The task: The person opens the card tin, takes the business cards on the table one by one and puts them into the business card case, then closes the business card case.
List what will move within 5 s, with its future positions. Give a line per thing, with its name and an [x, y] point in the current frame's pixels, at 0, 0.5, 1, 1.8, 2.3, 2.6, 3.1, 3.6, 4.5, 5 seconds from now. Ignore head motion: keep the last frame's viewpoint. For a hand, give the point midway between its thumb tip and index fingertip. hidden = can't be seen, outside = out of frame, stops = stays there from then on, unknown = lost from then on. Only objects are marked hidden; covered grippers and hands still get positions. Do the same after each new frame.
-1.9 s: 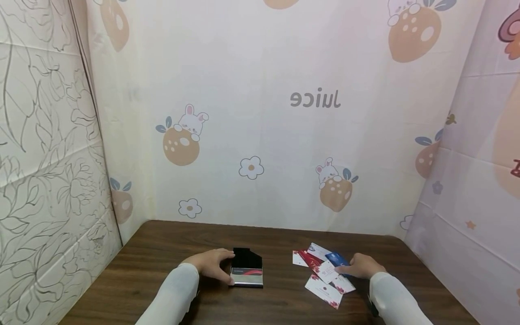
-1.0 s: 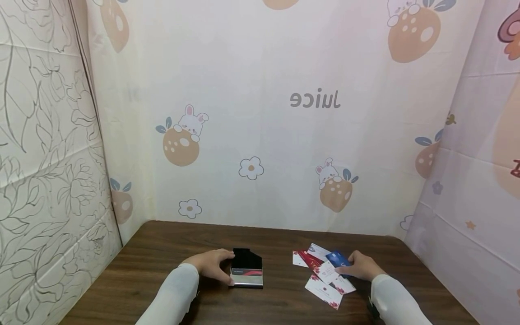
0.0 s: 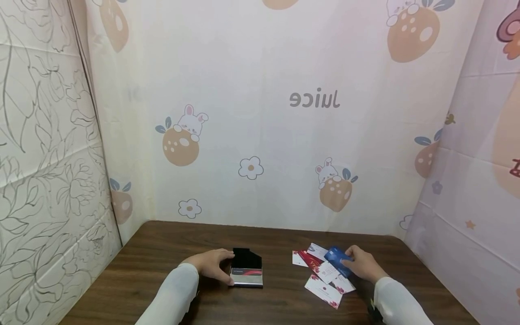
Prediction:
blue VIP card: [340, 261] [339, 256] [323, 251] [294, 246] [281, 249] [269, 251] [253, 257] [247, 260] [246, 269] [246, 271]
right hand: [354, 261] [352, 255] [336, 247] [308, 242] [295, 244] [282, 246] [264, 251] [260, 256] [259, 269] [260, 272]

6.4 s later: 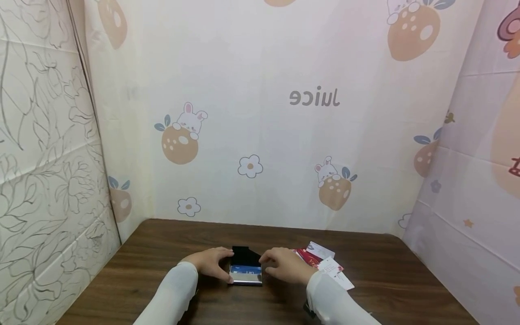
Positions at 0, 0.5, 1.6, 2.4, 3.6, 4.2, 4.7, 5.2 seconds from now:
right hand: [270, 270] [302, 253] [333, 269] [334, 273] [339, 270] [341, 269] [344, 268] [336, 262]

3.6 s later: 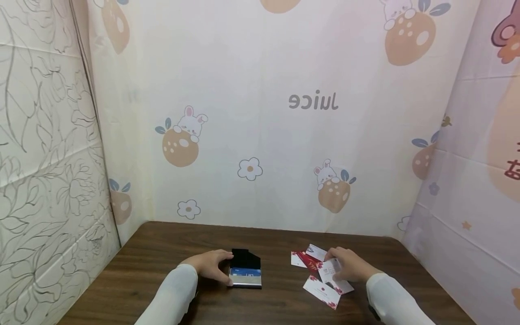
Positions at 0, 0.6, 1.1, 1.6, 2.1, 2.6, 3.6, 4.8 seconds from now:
white card with red floral corners: [329, 270] [332, 271] [333, 273] [325, 268] [310, 259] [293, 255] [257, 255] [245, 265]
right hand: [338, 272] [341, 271] [344, 270] [336, 264] [322, 254] [304, 250] [269, 250] [257, 261]

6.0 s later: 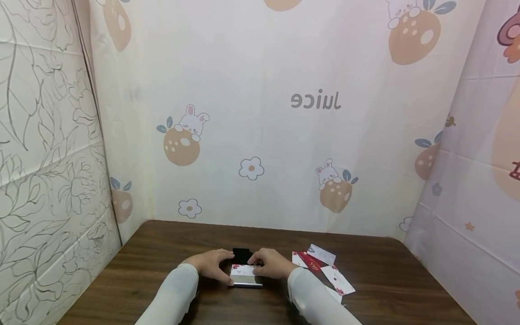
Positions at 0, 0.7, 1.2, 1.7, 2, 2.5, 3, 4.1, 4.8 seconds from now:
right hand: [258, 271] [259, 274] [260, 274] [271, 267] [284, 264] [312, 263] [325, 281] [331, 292] [331, 296]

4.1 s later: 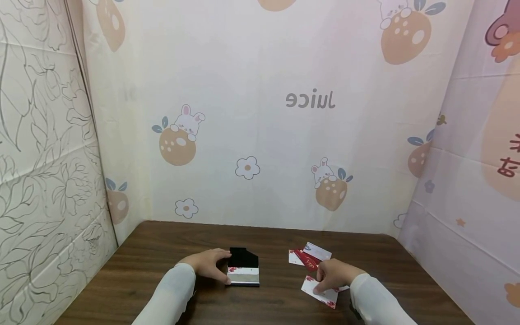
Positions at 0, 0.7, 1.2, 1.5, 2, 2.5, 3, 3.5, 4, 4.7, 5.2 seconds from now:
white card with red floral corners and round logo: [319, 292] [319, 293] [318, 294] [316, 290] [313, 283] [310, 279] [301, 262] [293, 254] [275, 251] [251, 255] [245, 259]
right hand: [327, 288] [327, 293] [325, 293] [323, 290] [317, 281] [315, 272] [308, 255] [302, 249] [285, 246] [261, 249] [254, 253]

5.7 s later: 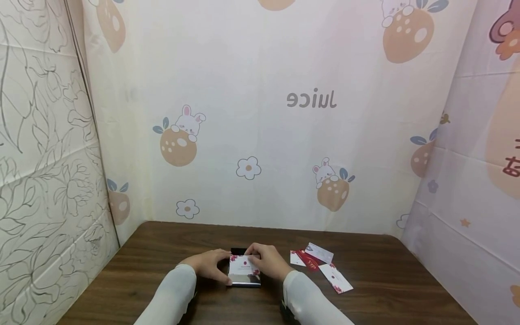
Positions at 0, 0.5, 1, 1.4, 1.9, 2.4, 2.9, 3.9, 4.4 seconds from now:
right hand: [254, 260] [254, 267] [254, 273] [254, 274] [257, 274] [262, 273] [279, 266] [319, 248] [326, 251]

